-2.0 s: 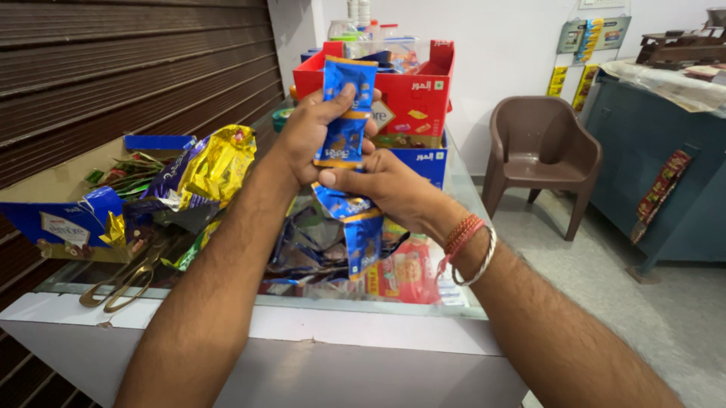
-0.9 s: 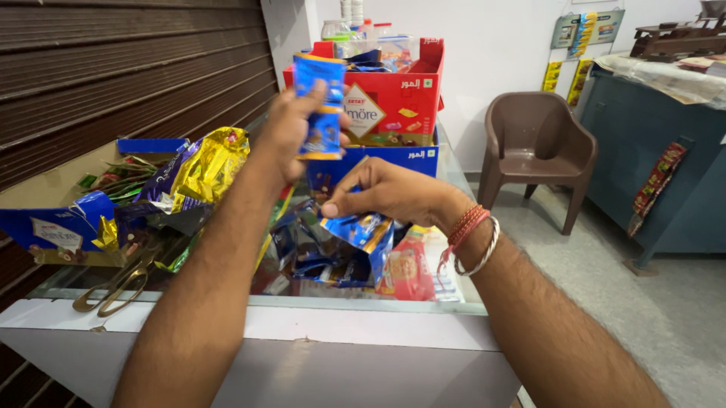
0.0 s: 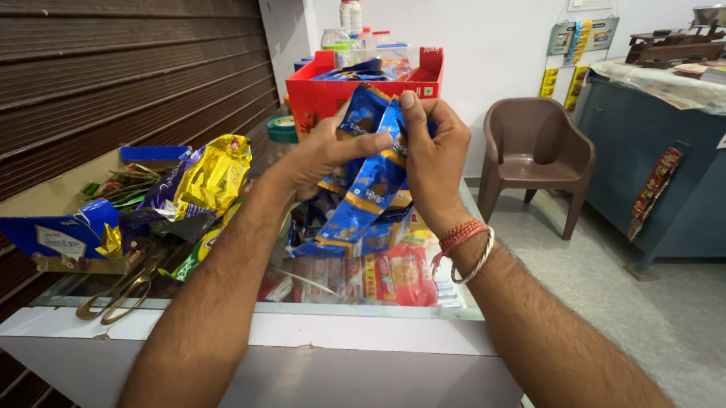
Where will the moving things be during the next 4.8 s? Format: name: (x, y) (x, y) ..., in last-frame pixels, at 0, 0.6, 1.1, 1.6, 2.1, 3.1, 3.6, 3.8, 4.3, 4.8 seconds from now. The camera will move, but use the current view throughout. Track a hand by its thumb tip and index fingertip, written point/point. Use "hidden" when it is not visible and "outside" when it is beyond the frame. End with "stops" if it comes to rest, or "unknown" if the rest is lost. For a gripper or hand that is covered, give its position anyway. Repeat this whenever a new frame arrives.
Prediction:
long strip of blue sachets: (363, 198) (353, 200) (339, 197) (326, 182) (329, 188) (338, 197) stops
short bunch of blue sachets: (358, 119) (368, 114) (332, 102) (263, 78) (298, 95) (316, 107) (317, 108) (314, 109) (315, 101) (314, 109)
left hand: (384, 142)/(387, 110) (385, 154)/(394, 135) (354, 120)/(366, 110) (311, 85)/(318, 77) (321, 92)/(325, 78) (324, 94)/(337, 86) (327, 98)/(340, 92) (324, 98)/(336, 92) (326, 95)/(340, 87) (326, 96)/(344, 97)
right hand: (407, 96)/(398, 119) (409, 93)/(408, 116) (364, 83)/(381, 77) (316, 124)/(335, 125) (309, 162)/(305, 157) (312, 166)/(312, 163) (314, 170)/(309, 170) (313, 168)/(307, 169) (318, 158)/(318, 164) (315, 166)/(310, 176)

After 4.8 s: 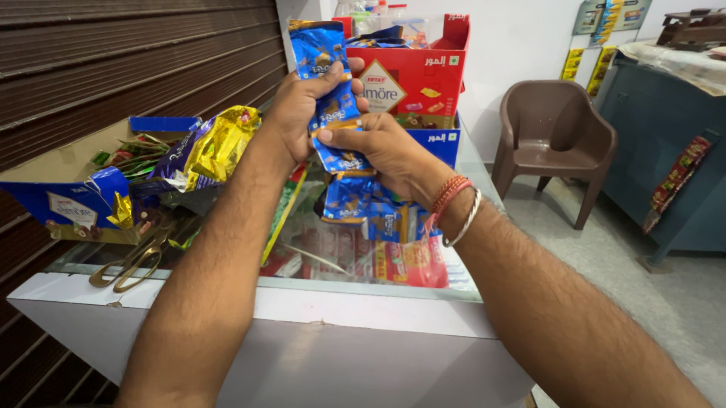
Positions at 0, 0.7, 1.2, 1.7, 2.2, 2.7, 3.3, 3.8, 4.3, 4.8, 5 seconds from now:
long strip of blue sachets: (349, 172) (350, 177) (347, 172) (354, 182) (357, 187) (361, 186) (362, 194) (361, 164) (362, 159) (337, 143) (324, 132)
short bunch of blue sachets: (326, 77) (328, 83) (323, 78) (315, 81) (321, 85) (318, 83) (282, 75) (332, 92) (339, 90) (317, 57) (285, 44)
left hand: (337, 63)/(356, 65) (343, 70)/(359, 70) (335, 61)/(355, 68) (325, 61)/(345, 68) (331, 67)/(352, 74) (328, 64)/(350, 70) (290, 53)/(307, 56) (346, 58)/(368, 84) (372, 109)/(377, 92) (351, 87)/(350, 67) (325, 62)/(321, 39)
right hand: (325, 135)/(320, 146) (325, 144)/(320, 151) (325, 127)/(327, 151) (329, 124)/(327, 145) (328, 138)/(330, 156) (331, 138)/(333, 155) (326, 145)/(332, 163) (377, 72)/(366, 100) (393, 66)/(380, 96) (373, 74)/(369, 97) (355, 82)/(351, 105)

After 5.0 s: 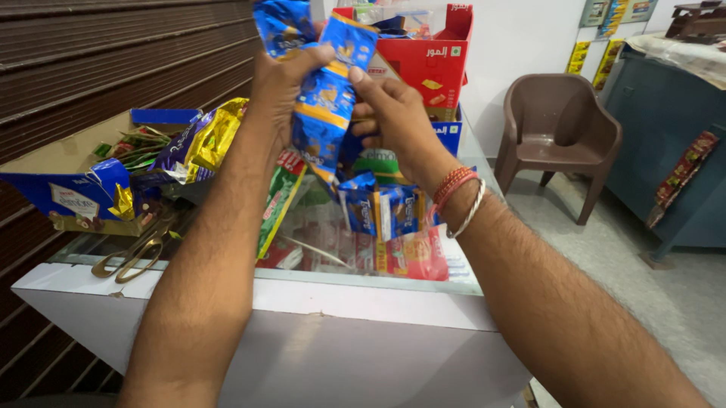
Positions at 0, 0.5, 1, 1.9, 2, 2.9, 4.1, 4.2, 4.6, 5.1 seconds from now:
long strip of blue sachets: (326, 125) (318, 138) (322, 140) (327, 138) (325, 143) (326, 171) (334, 141) (334, 140) (320, 141) (327, 150)
short bunch of blue sachets: (286, 34) (258, 29) (272, 29) (287, 21) (269, 8) outside hidden hidden hidden hidden
left hand: (327, 52)/(323, 29) (306, 36)/(292, 14) (321, 36)/(312, 19) (310, 19)/(299, 9) (281, 22)/(271, 6) outside (312, 33)/(334, 80) (307, 33)/(337, 65) (322, 46)/(334, 47) (322, 45)/(337, 42)
right hand: (357, 73)/(353, 97) (314, 131)/(313, 135) (322, 120)/(316, 127) (326, 121)/(323, 118) (320, 127)/(315, 122) (318, 143)/(314, 116) (330, 111)/(333, 82) (330, 112)/(329, 83) (319, 131)/(314, 130) (315, 136)/(312, 126)

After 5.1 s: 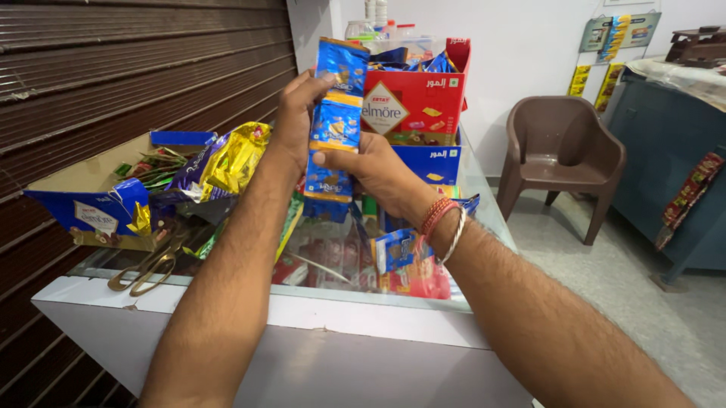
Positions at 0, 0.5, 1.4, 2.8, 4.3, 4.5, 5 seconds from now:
long strip of blue sachets: (331, 170) (339, 176) (341, 181) (340, 180) (345, 169) stops
left hand: (328, 76)/(341, 73) (342, 84)/(361, 84) (340, 78)/(369, 96) (332, 73)/(358, 86) (328, 84)/(341, 87) stops
right hand: (320, 157)/(317, 147) (324, 157)/(318, 147) (321, 161)/(317, 145) (321, 157)/(317, 148) (345, 131)/(335, 147) stops

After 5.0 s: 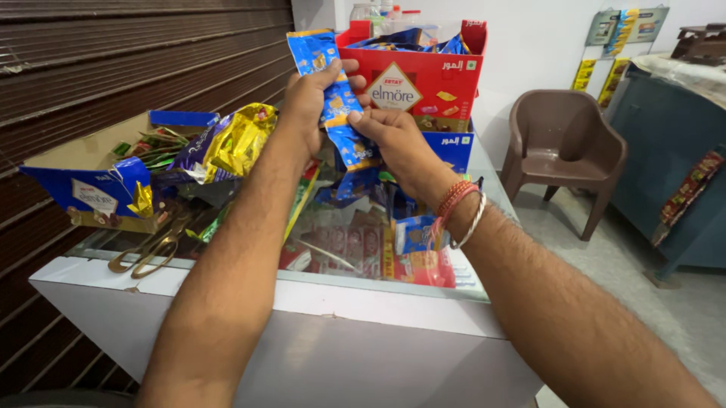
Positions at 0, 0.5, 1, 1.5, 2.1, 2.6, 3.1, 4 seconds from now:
long strip of blue sachets: (355, 153) (353, 158) (358, 167) (370, 143) (362, 131) (343, 117) (337, 116) (330, 125)
short bunch of blue sachets: hidden (322, 81) (309, 80) (347, 90) (334, 66) (297, 52) (296, 43) (256, 40)
left hand: (335, 62)/(351, 67) (333, 65)/(350, 70) (318, 63)/(337, 67) (361, 60)/(373, 81) (370, 86)/(373, 70) (337, 61)/(338, 54) (335, 52)/(335, 45) (296, 42)/(287, 32)
right hand: (353, 115)/(344, 133) (347, 121)/(340, 136) (350, 125)/(348, 143) (395, 72)/(379, 93) (393, 78)/(388, 100) (350, 124)/(353, 112) (382, 124)/(367, 115) (342, 133)/(339, 131)

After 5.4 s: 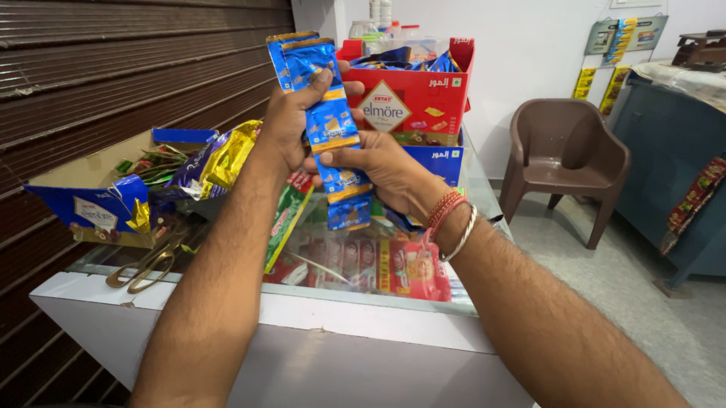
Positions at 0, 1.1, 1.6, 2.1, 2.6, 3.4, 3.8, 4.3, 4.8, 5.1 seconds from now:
long strip of blue sachets: (343, 176) (351, 183) (352, 186) (351, 186) (346, 173) (345, 188) (348, 193) (343, 213) (347, 181) (359, 176)
short bunch of blue sachets: (301, 79) (320, 95) (324, 98) (317, 97) (307, 93) (316, 97) (317, 99) (303, 95) (310, 93) (312, 87)
left hand: (326, 70)/(342, 66) (332, 76)/(353, 78) (334, 79)/(354, 82) (327, 73)/(347, 77) (325, 82)/(337, 75) (323, 81)/(342, 87) (325, 83)/(346, 90) (311, 78)/(332, 83) (318, 83)/(333, 82) (323, 80)/(332, 73)
right hand: (324, 158)/(314, 148) (323, 161)/(318, 158) (325, 165)/(320, 160) (323, 163)/(317, 162) (344, 133)/(335, 147) (337, 142)/(330, 159) (337, 146)/(331, 166) (324, 168)/(332, 187) (348, 134)/(342, 148) (363, 131)/(367, 135)

